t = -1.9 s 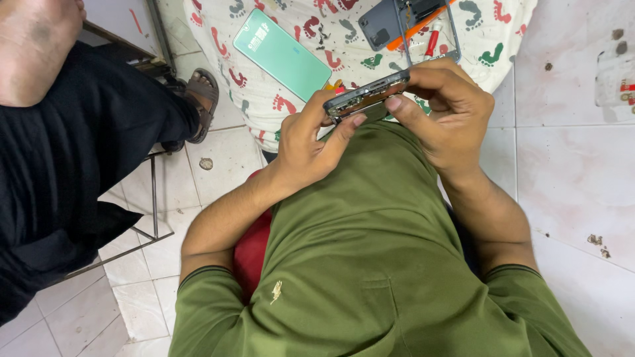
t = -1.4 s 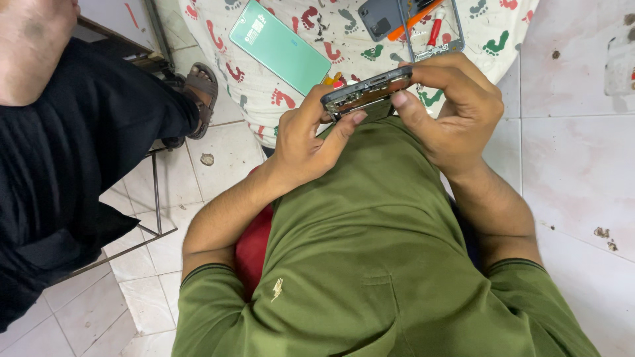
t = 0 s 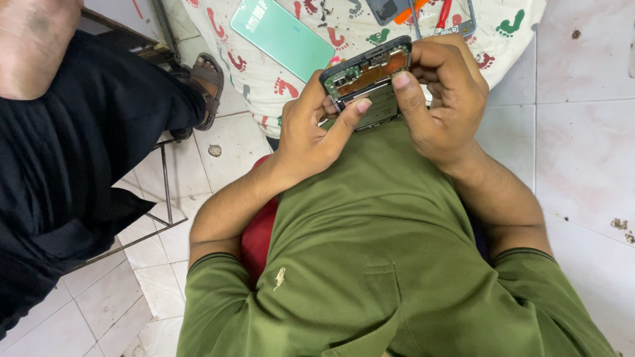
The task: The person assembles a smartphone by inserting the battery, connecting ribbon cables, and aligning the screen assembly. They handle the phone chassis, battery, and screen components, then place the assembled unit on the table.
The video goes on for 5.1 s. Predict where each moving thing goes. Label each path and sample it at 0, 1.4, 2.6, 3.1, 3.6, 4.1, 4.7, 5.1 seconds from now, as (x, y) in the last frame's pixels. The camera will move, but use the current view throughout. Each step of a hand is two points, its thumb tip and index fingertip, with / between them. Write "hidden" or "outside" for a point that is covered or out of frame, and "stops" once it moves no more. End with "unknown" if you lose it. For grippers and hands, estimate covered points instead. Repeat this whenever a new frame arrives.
opened Tecno smartphone with exposed battery: (370, 88) (378, 97) (381, 105) (377, 110) (376, 114) (371, 111) (361, 115) (354, 127)
left hand: (361, 104)/(354, 80) (365, 116)/(356, 90) (363, 131)/(357, 97) (365, 133)/(356, 104) (367, 137)/(356, 108) (359, 134)/(345, 109) (337, 128)/(323, 94) (343, 138)/(332, 120)
right hand: (402, 71)/(406, 60) (393, 94)/(403, 73) (389, 108)/(402, 84) (391, 108)/(403, 87) (391, 108)/(400, 88) (382, 108)/(393, 83) (380, 127)/(388, 86) (376, 143)/(383, 108)

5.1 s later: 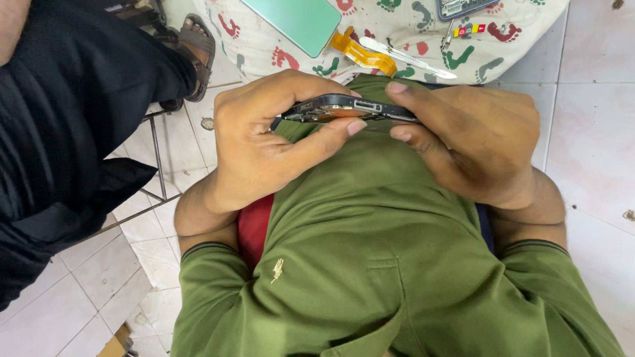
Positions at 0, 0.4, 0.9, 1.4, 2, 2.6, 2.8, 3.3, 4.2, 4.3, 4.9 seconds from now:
opened Tecno smartphone with exposed battery: (363, 110) (375, 121) (372, 116) (371, 125) (373, 135) (362, 127) (360, 124) (360, 127) (356, 134) (357, 133) (365, 134)
left hand: (350, 123)/(338, 101) (365, 131)/(350, 100) (364, 124)/(346, 98) (360, 140)/(348, 107) (359, 141)/(348, 112) (353, 137)/(342, 110) (351, 132)/(343, 104) (351, 130)/(342, 99) (348, 143)/(342, 115) (350, 137)/(345, 108) (349, 133)/(343, 105)
right hand: (388, 128)/(399, 88) (396, 134)/(414, 104) (396, 130)/(409, 102) (393, 139)/(410, 110) (391, 142)/(405, 115) (380, 145)/(394, 113) (381, 146)/(392, 108) (381, 152)/(393, 111) (377, 153)/(385, 124) (378, 152)/(384, 121) (381, 154)/(386, 116)

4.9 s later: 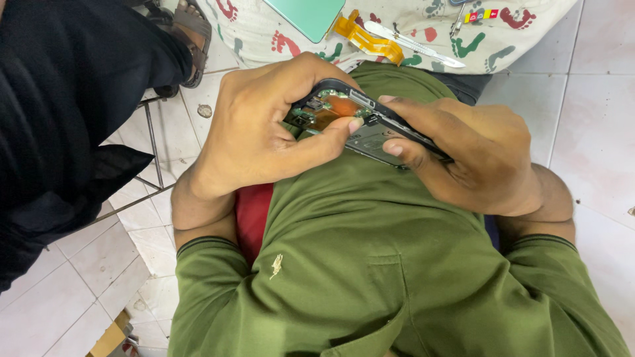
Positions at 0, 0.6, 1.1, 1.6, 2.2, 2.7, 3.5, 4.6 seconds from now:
opened Tecno smartphone with exposed battery: (367, 125) (366, 104) (385, 137) (388, 174) stops
left hand: (350, 124)/(344, 94) (341, 87)/(340, 32) (315, 197)/(329, 59) (367, 148)/(359, 127) (368, 156)/(364, 131) (368, 150)/(363, 129) (366, 157)/(372, 135) (369, 157)/(368, 133)
right hand: (384, 145)/(390, 105) (356, 161)/(354, 93) (397, 191)/(384, 100) (416, 226)/(379, 129) (422, 226)/(382, 128) (420, 225)/(381, 124) (417, 227)/(381, 129) (413, 228)/(390, 122)

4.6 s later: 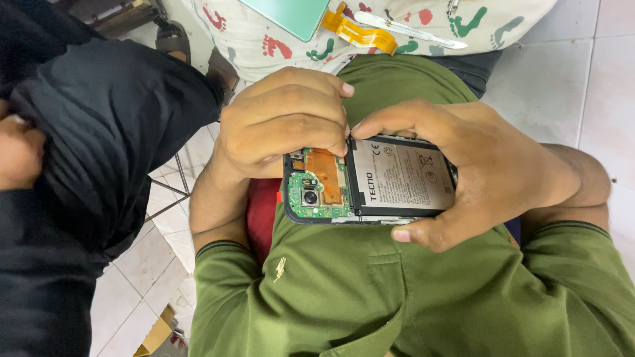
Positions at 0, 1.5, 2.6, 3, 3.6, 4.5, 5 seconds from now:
opened Tecno smartphone with exposed battery: (369, 179) (362, 183) (339, 94) (341, 92) (345, 87) stops
left hand: (348, 162)/(342, 138) (345, 169)/(339, 154) (320, 84)/(327, 68) (318, 80)/(330, 54) (322, 71)/(336, 42) (327, 72)/(343, 40) (331, 69)/(342, 46)
right hand: (403, 231)/(367, 123) (401, 232)/(370, 127) (376, 127)/(356, 85) (376, 121)/(362, 74) (379, 111)/(362, 64) (377, 116)/(367, 65) (378, 116)/(369, 68)

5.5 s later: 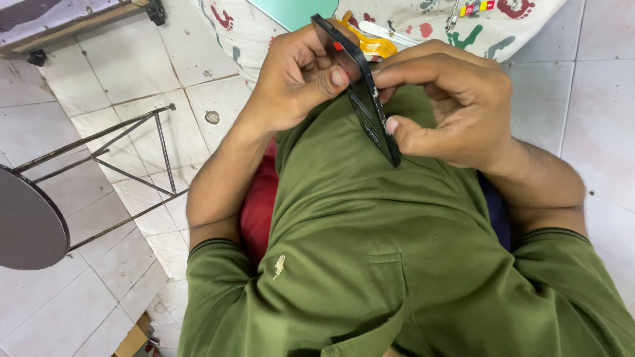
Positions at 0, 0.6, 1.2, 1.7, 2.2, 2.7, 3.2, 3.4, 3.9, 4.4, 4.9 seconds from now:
opened Tecno smartphone with exposed battery: (359, 92) (365, 84) (359, 76) (341, 39) (333, 21) (341, 23) (338, 30) (341, 30) (340, 28) (342, 25) (344, 24)
left hand: (341, 77)/(355, 49) (346, 62)/(361, 38) (345, 41)/(366, 18) outside outside outside outside outside outside outside outside
right hand: (389, 120)/(383, 74) (393, 107)/(386, 60) (384, 87)/(373, 36) (357, 38)/outside (343, 16)/outside (354, 20)/outside (372, 29)/outside (377, 25)/outside (376, 27)/outside (378, 25)/outside (380, 21)/outside

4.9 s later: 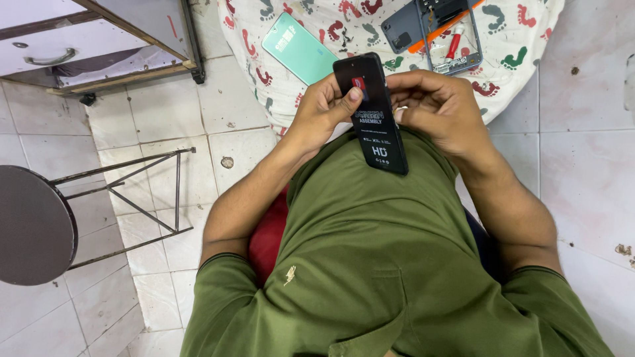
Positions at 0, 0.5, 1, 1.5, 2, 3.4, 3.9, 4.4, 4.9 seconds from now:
opened Tecno smartphone with exposed battery: (372, 114) (360, 94) (357, 93) (360, 93) (339, 98) (277, 74) (275, 74) (283, 78) (284, 77)
left hand: (359, 89)/(369, 83) (347, 78)/(351, 70) (348, 84)/(349, 72) (346, 93)/(348, 81) (301, 73)/(351, 50) (212, 58)/(293, 28) (214, 58)/(293, 30) (222, 59)/(302, 36) (224, 55)/(305, 32)
right hand: (399, 115)/(385, 82) (386, 122)/(371, 102) (381, 119)/(373, 100) (382, 114)/(382, 93) (342, 149)/(343, 114) unknown

